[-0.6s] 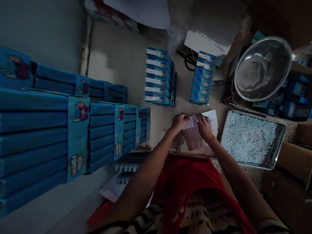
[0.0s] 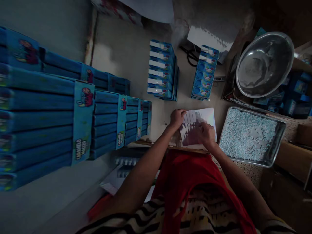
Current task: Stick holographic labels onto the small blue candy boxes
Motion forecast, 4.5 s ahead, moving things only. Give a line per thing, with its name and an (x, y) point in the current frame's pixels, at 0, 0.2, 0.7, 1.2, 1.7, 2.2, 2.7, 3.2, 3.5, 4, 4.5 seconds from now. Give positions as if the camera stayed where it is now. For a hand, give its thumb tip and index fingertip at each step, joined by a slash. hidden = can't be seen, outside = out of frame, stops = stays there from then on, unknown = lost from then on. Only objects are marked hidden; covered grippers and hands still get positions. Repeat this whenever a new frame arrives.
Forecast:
holographic label strip: hidden (198, 121) (204, 80) (202, 66) stops
holographic label strip: hidden hidden hidden (207, 77) (208, 75) (203, 69) (199, 71) (199, 73) stops
left hand: (185, 113)/(186, 112) (190, 111)/(192, 114) (199, 78)/(196, 83) (197, 63)/(196, 67) unknown
right hand: (198, 127)/(198, 127) (202, 123)/(204, 125) (209, 79)/(211, 87) (208, 67)/(209, 71) (209, 66)/(218, 69) (207, 58)/(215, 67) (209, 74)/(215, 70) (209, 77)/(218, 75) (212, 107)/(211, 105) (198, 120)/(194, 113) (204, 124)/(204, 124)

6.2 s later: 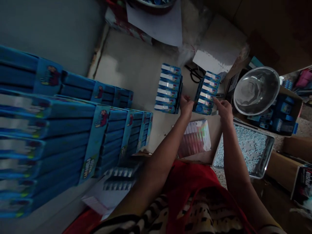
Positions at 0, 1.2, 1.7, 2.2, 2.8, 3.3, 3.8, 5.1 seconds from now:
pack of blue candy boxes: (208, 93) (208, 93) (206, 94) (199, 93) (152, 71) (164, 81) (162, 79) (162, 79)
left hand: (194, 100)/(189, 98) (197, 106)/(193, 109) (193, 100)/(192, 102) (197, 93)/(195, 85) (159, 87)/(148, 61) (156, 60)/(153, 52) (190, 130)/(190, 125) (192, 117)/(194, 120)

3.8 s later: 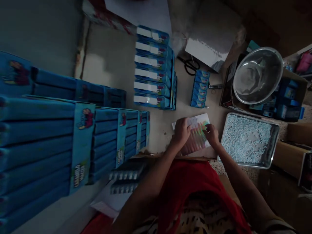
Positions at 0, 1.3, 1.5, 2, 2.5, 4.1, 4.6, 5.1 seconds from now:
holographic label strip: hidden (200, 118) (202, 106) (204, 92) (200, 75) (199, 72) stops
left hand: (191, 124)/(191, 120) (192, 111)/(194, 113) (194, 98)/(198, 104) (200, 86)/(192, 89) (195, 72)/(186, 71) (196, 78)/(194, 83) (193, 77)/(191, 79) (189, 87)/(185, 86)
right hand: (205, 130)/(205, 126) (205, 121)/(207, 122) (207, 106)/(210, 108) (208, 88)/(210, 93) (206, 74)/(205, 79) (203, 76)/(209, 77) (203, 79)/(207, 74) (206, 80)/(210, 78)

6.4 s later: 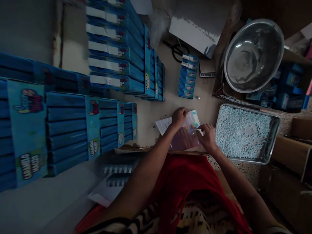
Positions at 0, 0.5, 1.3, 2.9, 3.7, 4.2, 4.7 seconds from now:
holographic label strip: hidden hidden hidden hidden hidden (200, 116) (190, 106)
left hand: (187, 113)/(188, 114) (188, 115)/(189, 115) (180, 104)/(191, 112) (180, 74)/(178, 78) (194, 113)/(193, 114) (190, 110)/(193, 114) (188, 104)/(186, 106)
right hand: (198, 130)/(198, 129) (197, 125)/(196, 125) (198, 108)/(201, 114) (194, 73)/(199, 72) (200, 122)/(197, 115) (203, 121)/(205, 121) (197, 107)/(198, 111)

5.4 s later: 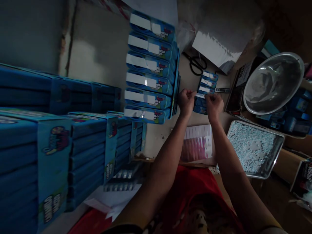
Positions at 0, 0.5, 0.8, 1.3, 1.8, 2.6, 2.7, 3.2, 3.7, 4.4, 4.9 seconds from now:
holographic label sheet: (196, 144) (196, 144) (191, 143) (191, 145) (196, 146) (195, 150) (193, 152) (197, 147) (199, 142) (201, 144) (200, 146)
left hand: (195, 92)/(193, 93) (196, 93)/(192, 93) (177, 137)/(173, 134) (176, 144)/(170, 138) (186, 146)/(185, 138) (191, 141)/(192, 140) (191, 141)/(192, 142) (186, 137)/(182, 136) (183, 135)/(181, 129) (182, 138)/(180, 130) (182, 137)/(184, 134)
right hand: (207, 94)/(206, 96) (207, 92)/(210, 94) (213, 133)/(212, 132) (209, 143)/(212, 134) (212, 146)/(212, 137) (196, 143)/(196, 143) (195, 143)/(195, 143) (211, 137)/(213, 138) (213, 128)/(213, 125) (186, 143)/(181, 136) (187, 152)/(187, 153)

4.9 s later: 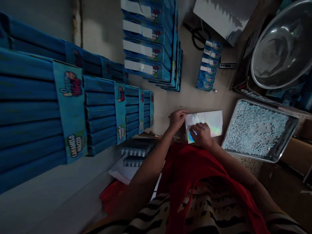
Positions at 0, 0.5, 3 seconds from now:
left hand: (186, 116)/(188, 113) (201, 98)/(200, 103) unknown
right hand: (191, 128)/(191, 130) (211, 104)/(212, 107) (206, 81)/(213, 82)

